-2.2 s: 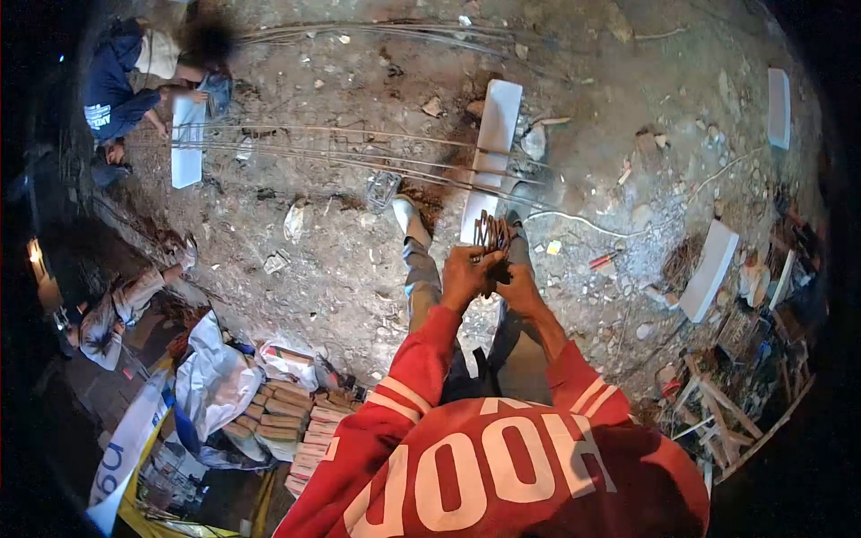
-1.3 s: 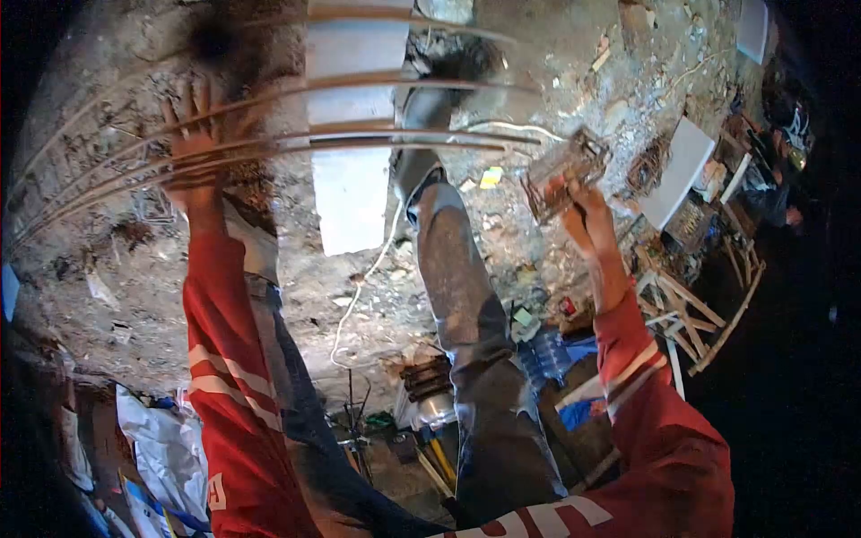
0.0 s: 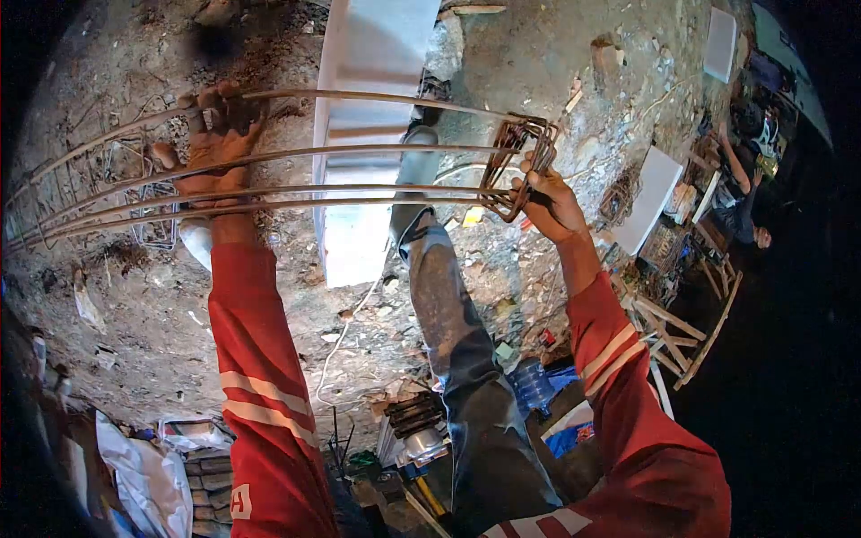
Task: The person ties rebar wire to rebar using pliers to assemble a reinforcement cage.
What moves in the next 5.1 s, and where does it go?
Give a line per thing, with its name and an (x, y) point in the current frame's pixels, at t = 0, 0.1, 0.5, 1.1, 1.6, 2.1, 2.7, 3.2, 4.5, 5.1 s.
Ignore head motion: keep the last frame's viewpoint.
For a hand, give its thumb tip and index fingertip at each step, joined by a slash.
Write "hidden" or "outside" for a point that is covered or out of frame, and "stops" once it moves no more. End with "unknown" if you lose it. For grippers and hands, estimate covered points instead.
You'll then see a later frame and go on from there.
long rebar rod cage: (235, 159) (236, 160) (234, 168) (209, 196) (224, 189) (193, 205) (157, 177) (149, 175) (97, 179) (97, 179)
bunch of rectangular steel stirrups: (518, 164) (514, 168) (499, 162) (516, 195) (516, 201) (393, 216) (254, 186) (241, 180) (91, 194) (97, 199)
left hand: (149, 153)/(185, 95) (151, 154)/(185, 104) (149, 162)/(179, 110) (125, 192)/(162, 117) (123, 193)/(156, 113) (121, 201)/(162, 115) (166, 179)/(171, 130) (157, 235)/(169, 227) (63, 208)/(60, 204) (47, 230)/(42, 223)
right hand: (533, 174)/(524, 156) (532, 176)/(524, 158) (499, 177)/(491, 162) (532, 216)/(523, 193) (549, 200)/(525, 183) (383, 242)/(367, 216) (256, 195)/(245, 190) (245, 186)/(236, 177) (85, 206)/(96, 193) (82, 195)/(87, 195)

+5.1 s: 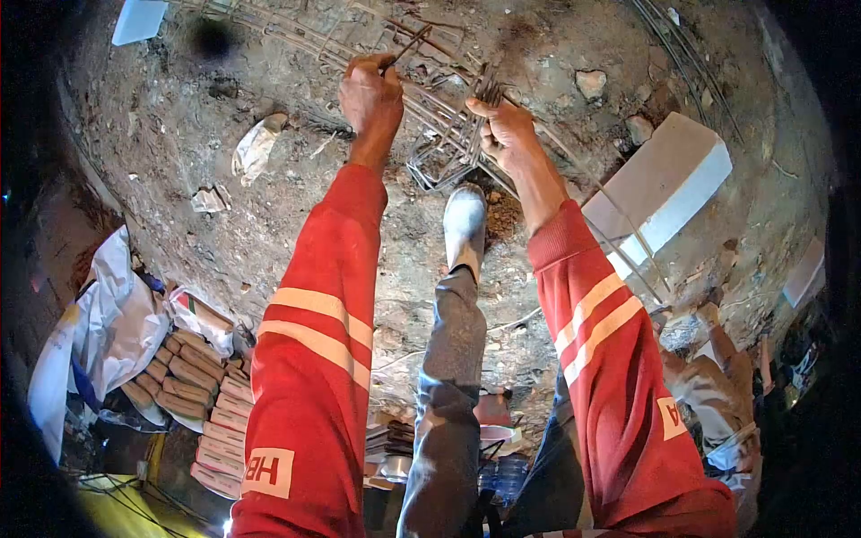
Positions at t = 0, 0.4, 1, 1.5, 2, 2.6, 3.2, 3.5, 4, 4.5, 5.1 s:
long rebar rod cage: (390, 70) (390, 70) (390, 70) (390, 70) (390, 70) (390, 70) (390, 70) (390, 70) (473, 159) (481, 164) (487, 166)
bunch of rectangular steel stirrups: (484, 118) (501, 130) (530, 156) (564, 185) (558, 182) (561, 185) (564, 183) (577, 191) (621, 238) (683, 319) (671, 327)
left hand: (392, 67)/(390, 55) (473, 101)/(463, 93) (502, 120)/(496, 112) (528, 152)/(526, 145) (525, 148)/(520, 150) (521, 145)/(519, 143) (556, 186)/(557, 174) (463, 191)/(484, 185) (543, 151)/(566, 131) (563, 153)/(589, 138) (575, 150)/(596, 140)
right hand: (473, 99)/(471, 102) (494, 120)/(512, 133) (522, 142)/(550, 165) (557, 175)/(561, 199) (550, 180)/(553, 197) (553, 182)/(557, 199) (555, 178)/(564, 183) (569, 193)/(567, 199) (614, 253)/(609, 247) (684, 331)/(680, 327) (679, 332)/(674, 329)

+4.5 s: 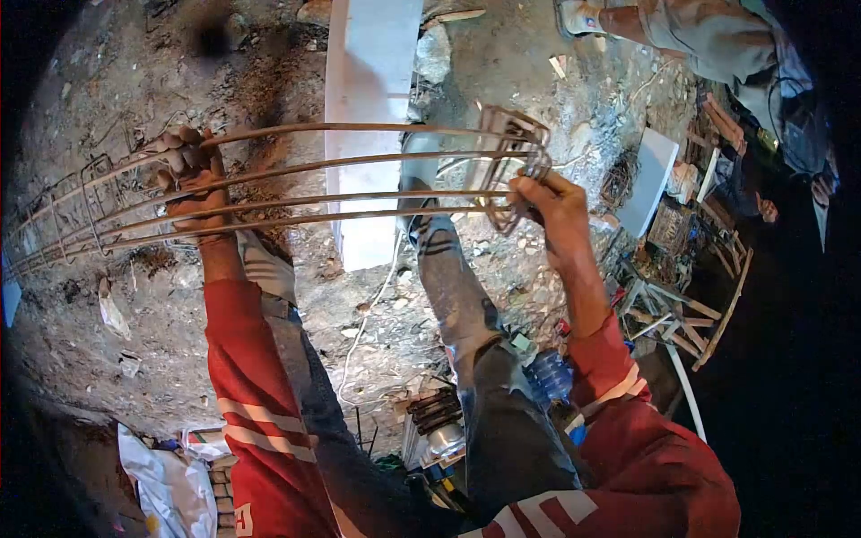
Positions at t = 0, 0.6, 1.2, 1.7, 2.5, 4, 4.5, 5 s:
long rebar rod cage: (222, 186) (233, 179) (214, 181) (163, 185) (147, 175) stops
bunch of rectangular steel stirrups: (511, 164) (516, 181) (439, 180) (231, 191) (191, 179) (247, 168) (247, 145) (222, 174)
left hand: (158, 176)/(157, 141) (158, 164)/(159, 136) (164, 165)/(165, 138) (174, 165)/(189, 128) (186, 203)/(179, 198) (120, 230)/(134, 223) (117, 213)/(129, 216) (163, 190)/(153, 187)
right hand: (523, 181)/(519, 177) (532, 179)/(526, 178) (442, 184)/(443, 178) (233, 197)/(244, 188) (189, 196)/(206, 193) (243, 141)/(263, 115) (248, 106)/(253, 100) (215, 163)/(249, 140)

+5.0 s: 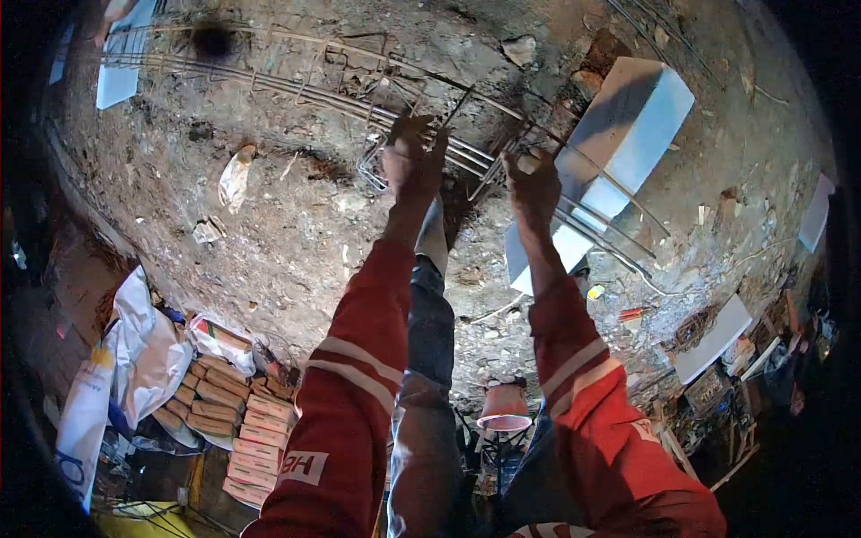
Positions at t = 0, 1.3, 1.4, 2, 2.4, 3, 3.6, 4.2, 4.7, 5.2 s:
long rebar rod cage: (357, 87) (357, 87) (357, 87) (357, 87) (388, 107) (391, 110) (422, 135) (454, 151) (528, 169) (557, 182)
bunch of rectangular steel stirrups: (500, 161) (498, 162) (499, 163) (510, 159) (526, 177) (532, 178) (639, 250) (641, 273) (625, 256) (631, 292)
left hand: (441, 132)/(431, 122) (489, 141)/(480, 132) (494, 146)/(483, 135) (495, 183)/(496, 165) (483, 156)/(494, 150) (490, 153)/(497, 144) (480, 151)/(485, 138) (505, 197)/(500, 197) (583, 227)/(577, 232) (641, 292)/(632, 287)
right hand: (507, 151)/(533, 154) (504, 183)/(516, 184) (505, 188)/(518, 184) (483, 183)/(479, 186) (512, 206)/(510, 215) (522, 195)/(529, 199) (642, 271)/(634, 281) (647, 280)/(642, 283) (632, 267)/(628, 264) (632, 304)/(629, 299)

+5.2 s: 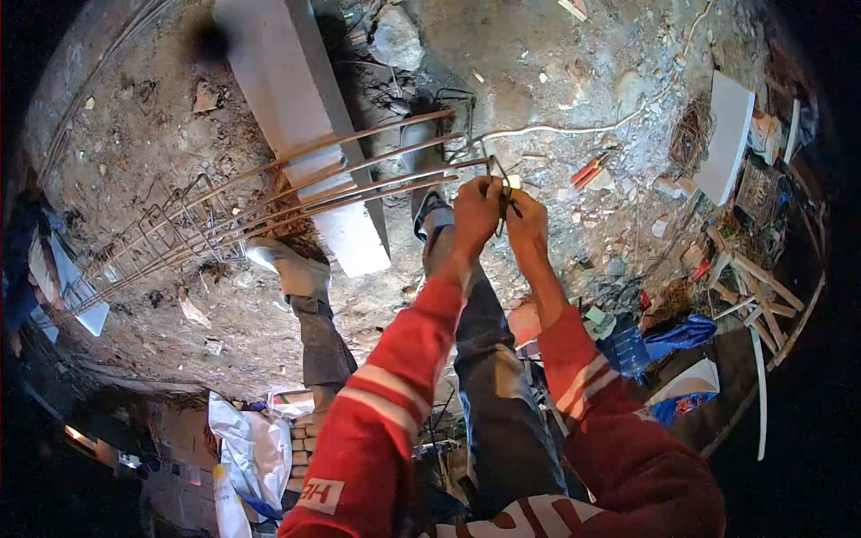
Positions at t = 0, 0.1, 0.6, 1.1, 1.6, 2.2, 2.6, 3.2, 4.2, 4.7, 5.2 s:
bunch of rectangular steel stirrups: (492, 188) (489, 190) (463, 199) (473, 195) (477, 203) (497, 204) (488, 209) (484, 205) (506, 188) (496, 183) (491, 164)
left hand: (500, 181)/(493, 178) (508, 184)/(509, 187) (482, 209)/(480, 204) (487, 207)/(489, 208) (491, 219)/(493, 222) (502, 234)/(502, 233) (498, 245)/(495, 244) (497, 230)/(498, 230) (516, 222)/(512, 224) (513, 220)/(509, 223) (394, 242)/(398, 236)
right hand: (505, 201)/(501, 195) (522, 202)/(520, 194) (459, 125)/(461, 132) (504, 173)/(500, 186) (491, 227)/(499, 207) (519, 241)/(519, 229) (527, 234)/(527, 225) (521, 241)/(523, 232) (541, 189)/(528, 189) (526, 189)/(512, 192) (500, 182)/(493, 180)

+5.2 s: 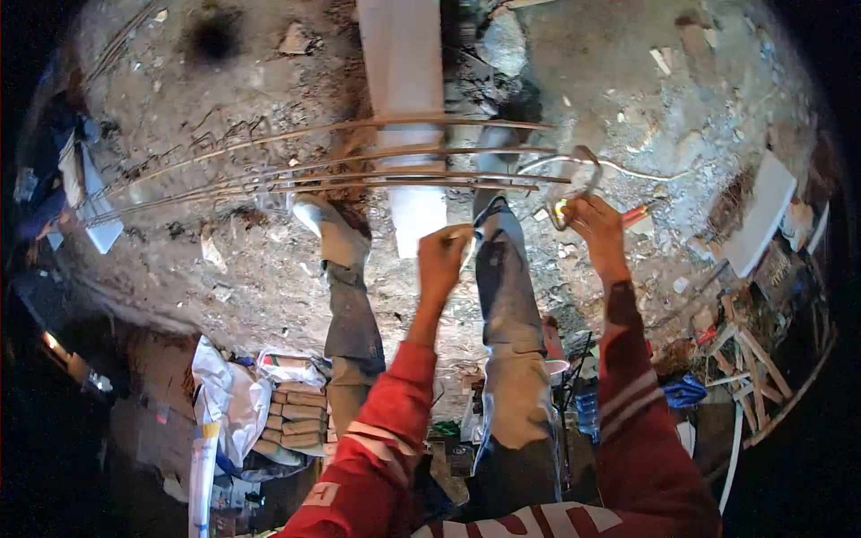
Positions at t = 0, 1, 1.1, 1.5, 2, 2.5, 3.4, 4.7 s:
long rebar rod cage: (276, 172) (276, 172) (276, 172) (276, 172) (276, 172) (276, 172) (285, 166) (219, 177)
bunch of rectangular steel stirrups: (574, 186) (622, 174) (625, 180) (593, 188) (594, 186) (594, 190) (513, 162) (362, 163)
left hand: (467, 234)/(470, 229) (568, 158)/(571, 151) (586, 173)/(585, 167) (601, 209)/(594, 208) (599, 205)/(594, 204) (552, 211)/(542, 208) (293, 161)/(307, 122) (263, 187)/(246, 178)
right hand: (580, 205)/(572, 201) (624, 190)/(621, 187) (624, 196)/(620, 192) (600, 212)/(596, 208) (604, 220)/(596, 215) (604, 217)/(595, 210) (523, 182)/(521, 174) (353, 169)/(361, 172)

